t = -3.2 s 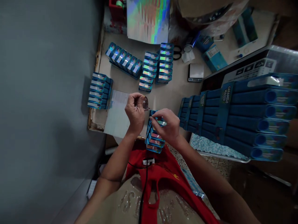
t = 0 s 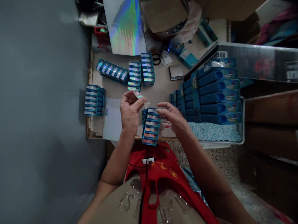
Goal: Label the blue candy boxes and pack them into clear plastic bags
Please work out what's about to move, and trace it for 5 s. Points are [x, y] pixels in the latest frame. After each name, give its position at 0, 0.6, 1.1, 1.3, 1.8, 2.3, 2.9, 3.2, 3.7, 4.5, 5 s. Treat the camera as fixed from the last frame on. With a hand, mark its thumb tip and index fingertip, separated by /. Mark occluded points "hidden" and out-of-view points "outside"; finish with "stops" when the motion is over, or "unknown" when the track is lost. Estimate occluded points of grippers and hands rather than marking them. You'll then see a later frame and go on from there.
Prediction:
holographic sticker strip: [140, 97] [168, 105] [218, 69] [217, 69] [214, 71] [219, 73] stops
holographic sticker strip: [166, 124] hidden hidden hidden hidden [275, 45] [203, 64] [194, 73] [191, 80] [186, 83] [185, 72]
holographic sticker strip: hidden hidden hidden hidden hidden hidden [219, 55] [206, 61] [206, 62] [202, 65] [200, 66]
left hand: [146, 98]/[135, 92] [160, 98]/[154, 101] [205, 70]/[200, 73] [205, 69]/[200, 73] [206, 71]/[200, 75] [191, 77]/[182, 76] [199, 71]/[186, 71] [203, 79]/[185, 76] [188, 86]/[182, 76] [191, 82]/[191, 78] [178, 75]/[177, 69]
right hand: [156, 110]/[158, 106] [175, 108]/[175, 114] [230, 69]/[235, 74] [226, 69]/[232, 72] [224, 70]/[229, 74] [267, 27]/[267, 46] [237, 44]/[228, 51] [211, 62]/[212, 59] [207, 61]/[214, 60] [200, 66]/[207, 64] [197, 67]/[203, 66]

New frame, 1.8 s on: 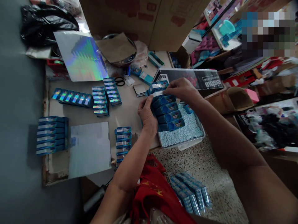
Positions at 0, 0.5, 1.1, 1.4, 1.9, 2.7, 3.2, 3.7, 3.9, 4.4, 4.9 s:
holographic sticker strip: hidden [182, 77] [137, 97] [134, 103] [136, 107] [135, 108] [132, 100] [130, 110] [128, 115] [117, 124] [116, 120]
holographic sticker strip: hidden hidden [143, 91] [136, 96] [141, 94] [142, 94] [141, 94] [137, 99] [135, 100] [125, 109] [125, 110]
left hand: [152, 96]/[150, 97] [145, 99]/[138, 100] [136, 102]/[131, 100] [143, 106]/[132, 104] [137, 111]/[128, 105] [138, 107]/[136, 105] [128, 103]/[126, 99] [128, 115]/[130, 109] [122, 124]/[123, 119] [118, 140]/[125, 139] [108, 144]/[116, 135]
right hand: [164, 92]/[168, 95] [174, 68]/[178, 78] [148, 85]/[148, 87] [137, 97]/[141, 93] [140, 94]/[147, 91] [140, 96]/[146, 93] [139, 96]/[144, 94] [133, 102]/[142, 97] [131, 103]/[139, 98] [120, 111]/[128, 104] [124, 108]/[132, 104]

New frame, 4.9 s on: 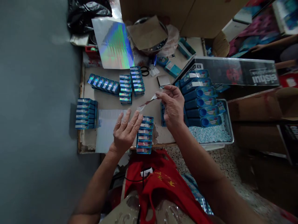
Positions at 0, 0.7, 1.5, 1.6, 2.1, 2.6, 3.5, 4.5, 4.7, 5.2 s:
holographic sticker strip: [146, 104] [156, 98] [146, 106] [147, 104] [146, 110] [148, 111] [149, 109] [147, 111] stops
holographic sticker strip: [157, 95] [160, 95] [151, 98] [153, 98] [153, 100] [156, 104] [154, 102] [151, 103] [151, 103] [149, 107]
left hand: [136, 126]/[145, 118] [129, 128]/[141, 120] [151, 103]/[148, 106] [151, 106]/[146, 109] [147, 116]/[141, 112] [146, 111]/[144, 111] [150, 112]/[148, 110] [147, 111]/[149, 113] [146, 111]/[149, 114] [145, 112]/[146, 115]
right hand: [157, 92]/[164, 89] [160, 92]/[167, 92] [151, 99]/[158, 97] [151, 99]/[159, 96] [149, 104]/[156, 95] [150, 105]/[157, 100] [150, 105]/[156, 101] [148, 106]/[155, 101] [148, 106]/[155, 101] [147, 108]/[154, 107]

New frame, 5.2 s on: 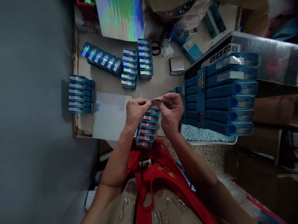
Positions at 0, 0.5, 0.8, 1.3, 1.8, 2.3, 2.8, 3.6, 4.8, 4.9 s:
holographic sticker strip: [153, 102] [153, 99] [153, 94] [161, 95] [156, 94] [152, 95] [141, 100] [128, 101] [135, 106] [136, 106]
holographic sticker strip: [159, 99] [167, 97] [168, 92] [172, 91] [167, 92] [163, 95] [156, 98] [137, 98] [139, 107] [140, 107]
left hand: [151, 103]/[152, 107] [137, 102]/[141, 104] [134, 96]/[135, 93] [163, 102]/[158, 95] [158, 100]/[155, 95] [154, 93]/[149, 92] [143, 97]/[141, 103] [133, 99]/[131, 104] [139, 104]/[134, 106] [138, 104]/[134, 106]
right hand: [156, 100]/[165, 99] [166, 98]/[178, 98] [167, 91]/[179, 90] [167, 93]/[176, 90] [164, 94]/[172, 90] [161, 95]/[168, 92] [157, 97]/[166, 94] [136, 107]/[136, 107] [140, 109]/[140, 112] [139, 108]/[140, 112]

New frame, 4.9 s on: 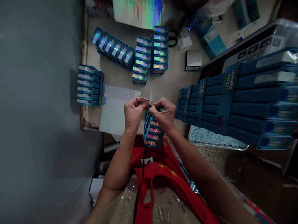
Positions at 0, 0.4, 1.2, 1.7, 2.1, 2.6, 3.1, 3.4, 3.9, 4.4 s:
holographic sticker strip: [148, 103] [146, 102] [158, 108] [160, 111] [159, 114] [158, 116] [157, 118] [158, 123] [175, 115] [164, 118]
left hand: [152, 101]/[147, 102] [147, 99]/[143, 101] [131, 107]/[128, 104] [163, 114]/[159, 108] [162, 117]/[155, 113] [159, 121]/[153, 117] [160, 120]/[152, 116] [157, 121]/[153, 124] [150, 129]/[144, 129] [165, 121]/[163, 113]
right hand: [152, 105]/[152, 110] [151, 105]/[150, 96] [164, 112]/[159, 111] [163, 115]/[159, 115] [164, 117]/[159, 117] [159, 121]/[156, 119] [159, 119]/[159, 121] [159, 123]/[161, 126] [174, 115]/[176, 120] [166, 118]/[166, 122]

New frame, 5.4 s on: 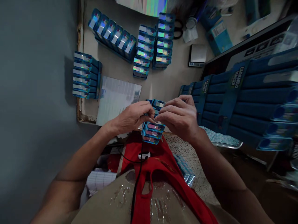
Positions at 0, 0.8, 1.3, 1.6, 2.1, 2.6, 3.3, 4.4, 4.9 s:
holographic sticker strip: [155, 119] [163, 114] [161, 112] [161, 114] [156, 117] [152, 108] [138, 97] [153, 88] [159, 97]
holographic sticker strip: hidden hidden hidden hidden hidden [154, 117] [170, 108] [178, 118] [187, 111]
left hand: [155, 117]/[150, 120] [141, 115]/[136, 105] [160, 115]/[160, 107] [160, 114]/[160, 113] [152, 113]/[152, 117] [148, 113]/[148, 117] [134, 96]/[135, 99] [152, 92]/[165, 95] [154, 101]/[166, 106]
right hand: [156, 118]/[157, 119] [169, 111]/[169, 115] [164, 113]/[163, 115] [163, 117]/[163, 117] [159, 115]/[160, 119] [156, 113]/[159, 120] [173, 108]/[172, 109] [179, 118]/[178, 109] [189, 118]/[190, 104]

